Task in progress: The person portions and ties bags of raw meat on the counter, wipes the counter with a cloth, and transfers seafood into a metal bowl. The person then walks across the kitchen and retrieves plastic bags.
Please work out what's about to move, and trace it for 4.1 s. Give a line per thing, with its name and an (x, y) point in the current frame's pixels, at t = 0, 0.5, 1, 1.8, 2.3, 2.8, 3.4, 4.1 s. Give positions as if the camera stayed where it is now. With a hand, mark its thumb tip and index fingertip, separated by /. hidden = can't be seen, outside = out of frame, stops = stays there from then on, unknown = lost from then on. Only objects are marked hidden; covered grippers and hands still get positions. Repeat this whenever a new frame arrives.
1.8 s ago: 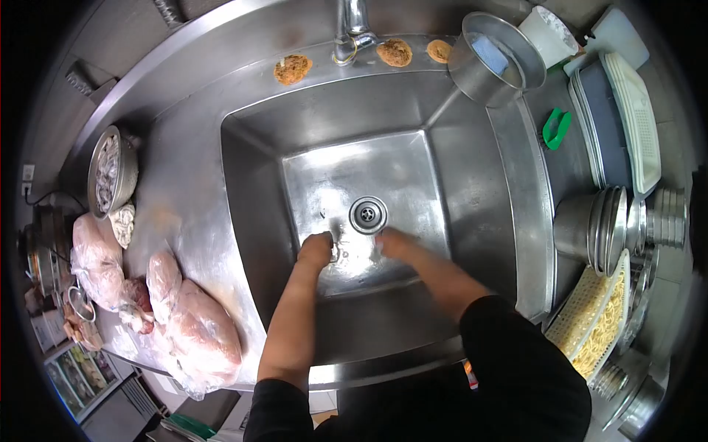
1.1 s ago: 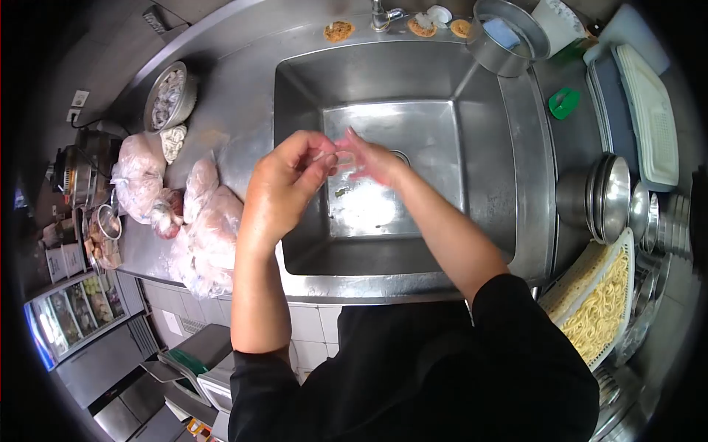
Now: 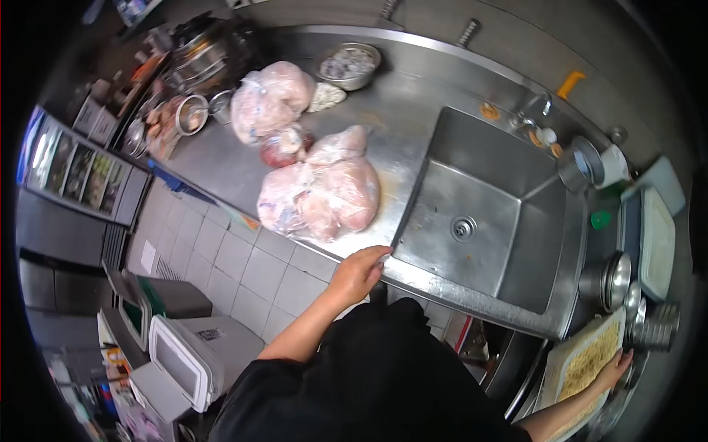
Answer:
large clear bag of chicken portions: (271, 101) (271, 101) (271, 101) (260, 109) (234, 138) (234, 139) (229, 134) (238, 134)
left hand: (383, 264)/(389, 251) (251, 231)/(254, 228) (211, 171)/(213, 170) (241, 84)/(240, 89) (217, 121)/(221, 117) (210, 117)/(218, 114) (183, 116)/(181, 113) (187, 166)/(187, 164)
right hand: (621, 349)/(631, 347) (373, 236)/(379, 210) (298, 185)/(304, 168) (329, 165)/(336, 153) (226, 123)/(231, 122) (225, 115)/(225, 117) (233, 108)/(237, 103) (291, 104)/(292, 104)

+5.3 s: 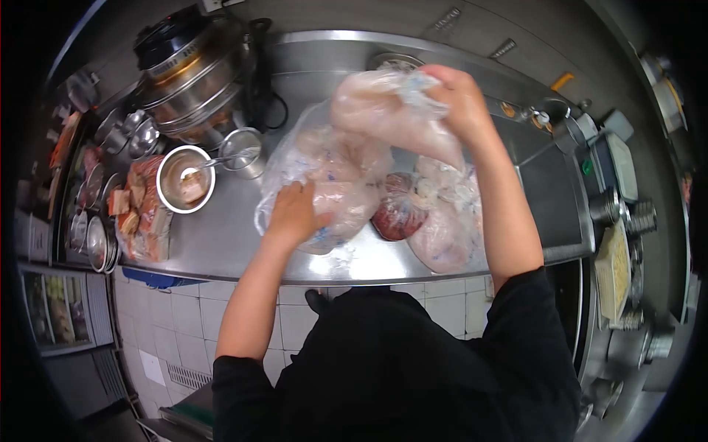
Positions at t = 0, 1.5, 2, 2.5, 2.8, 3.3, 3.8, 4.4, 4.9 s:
large clear bag of chicken portions: (326, 186) (321, 191) (320, 188) (322, 187) (321, 184) (318, 183) (303, 183) stops
small knotted bag of chicken: (393, 113) (454, 200) stops
convection cooker lid with black top: (179, 51) (179, 51) (179, 51) (179, 51) (179, 51) (179, 51) (165, 47) (168, 12) (173, 49)
left hand: (330, 217)/(310, 183) (300, 144)/(292, 132) (302, 146)/(293, 135) (303, 147)/(294, 136) (302, 147)/(294, 137) (312, 167)/(307, 151) (179, 290)/(186, 280) (226, 325)/(229, 329) (228, 317)/(231, 322)
right hand: (422, 91)/(415, 78) (365, 156)/(361, 152) (363, 131)/(364, 128) (364, 137)/(366, 133) (356, 146)/(356, 135) (275, 93)/(269, 88) (154, 9)/outside outside outside

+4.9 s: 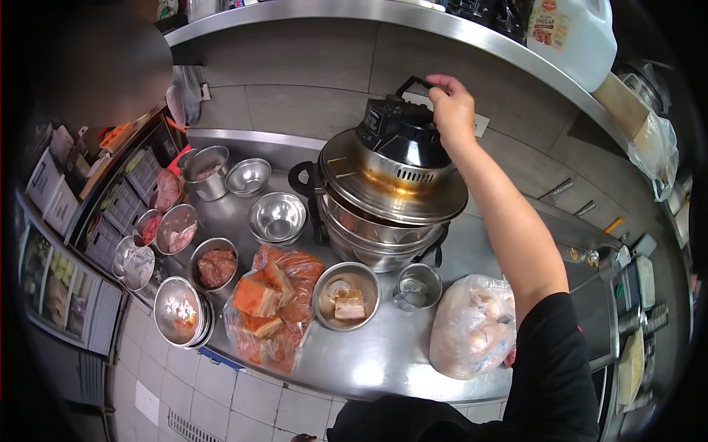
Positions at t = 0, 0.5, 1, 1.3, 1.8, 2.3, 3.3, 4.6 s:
large clear bag of chicken portions: (473, 326) (473, 326) (473, 326) (473, 326) (473, 326) (473, 326) (484, 325) (491, 321)
left hand: (318, 418)/(317, 421) (316, 425)/(316, 429) (316, 433)/(316, 436) (316, 434)/(317, 437) (316, 434)/(316, 436) (321, 436)/(321, 437) (499, 314)/(503, 293) (505, 372)/(507, 365)
right hand: (432, 90)/(430, 80) (422, 96)/(420, 86) (423, 90)/(422, 82) (423, 93)/(422, 85) (407, 102)/(410, 89) (500, 177)/(498, 154) (509, 303)/(502, 290) (508, 356)/(505, 344)

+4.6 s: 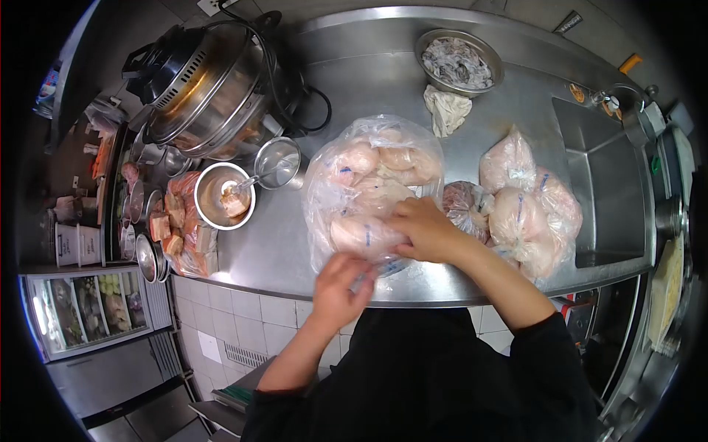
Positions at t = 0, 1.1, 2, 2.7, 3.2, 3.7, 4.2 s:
small knotted bag of chicken: (520, 227) (520, 227) (523, 227) (606, 306) (595, 311) (598, 307) (603, 301)
left hand: (372, 280)/(373, 269) (353, 239)/(364, 221) (456, 270)/(458, 260) (519, 294)/(524, 276) (558, 262)/(558, 242) (564, 250)/(561, 227) (545, 262)/(547, 242)
right hand: (399, 250)/(392, 229) (410, 262)/(399, 249) (534, 248)/(544, 236) (613, 317)/(611, 321) (602, 323)/(602, 325) (603, 320)/(603, 323) (610, 311)/(612, 310)

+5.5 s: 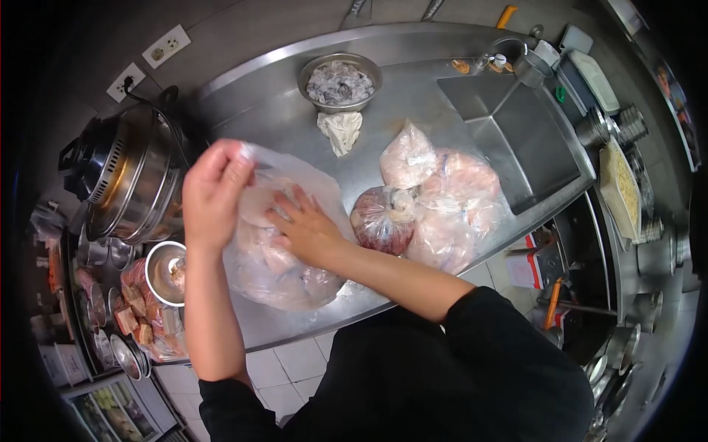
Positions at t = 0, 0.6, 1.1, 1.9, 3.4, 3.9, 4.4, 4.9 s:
large clear bag of chicken portions: (285, 234) (294, 238) (294, 238) (294, 238) (281, 234) (278, 250) (274, 263) (274, 254)
clear outer bag of chicken portions: (451, 210) (451, 210) (454, 208) (453, 207) (468, 267) stops
small knotted bag of chicken: hidden hidden hidden (460, 204) (272, 291) (256, 286) (262, 288) (260, 293)
left hand: (246, 144)/(253, 155) (274, 281)/(270, 272) (461, 239)/(458, 229) (472, 259)/(460, 223) (309, 366)/(316, 362) (198, 345)/(214, 332) (186, 351)/(204, 336) (215, 357)/(211, 324)
right hand: (275, 239)/(266, 208) (482, 190)/(479, 184) (469, 258)/(470, 255) (483, 214)/(483, 199) (309, 278)/(294, 276) (277, 293)/(245, 294) (254, 299)/(230, 277) (383, 152)/(348, 136)

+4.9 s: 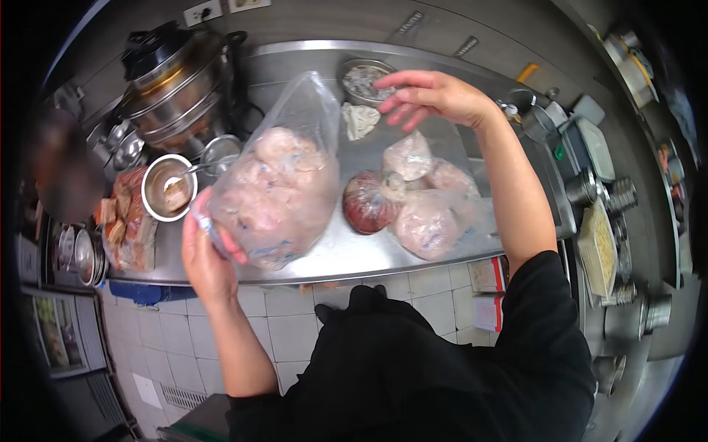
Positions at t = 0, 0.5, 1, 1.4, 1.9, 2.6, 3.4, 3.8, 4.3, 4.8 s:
clear outer bag of chicken portions: (438, 215) (441, 213) (458, 207) (458, 207) (455, 219) (464, 211) (453, 210) (453, 210) (453, 210) (446, 215)
plump knotted bag of chicken: hidden (462, 188) (462, 188) (461, 188) (487, 194) (529, 152) (256, 190) (260, 193) (270, 188) (270, 188)
left hand: (200, 214)/(211, 190) (210, 251)/(188, 235) (471, 208)/(465, 199) (474, 183)/(470, 180) (460, 179)/(451, 186) (458, 206)/(452, 201) (197, 208)/(188, 179) (208, 248)/(194, 207) (308, 249)/(303, 217) (433, 241)/(434, 218)
right hand: (400, 95)/(379, 87) (453, 178)/(453, 160) (474, 242)/(470, 245) (465, 213)/(464, 209) (497, 190)/(492, 179) (568, 139)/(558, 111) (264, 185)/(252, 165) (242, 202)/(232, 176) (524, 176)/(520, 169) (471, 226)/(471, 219)

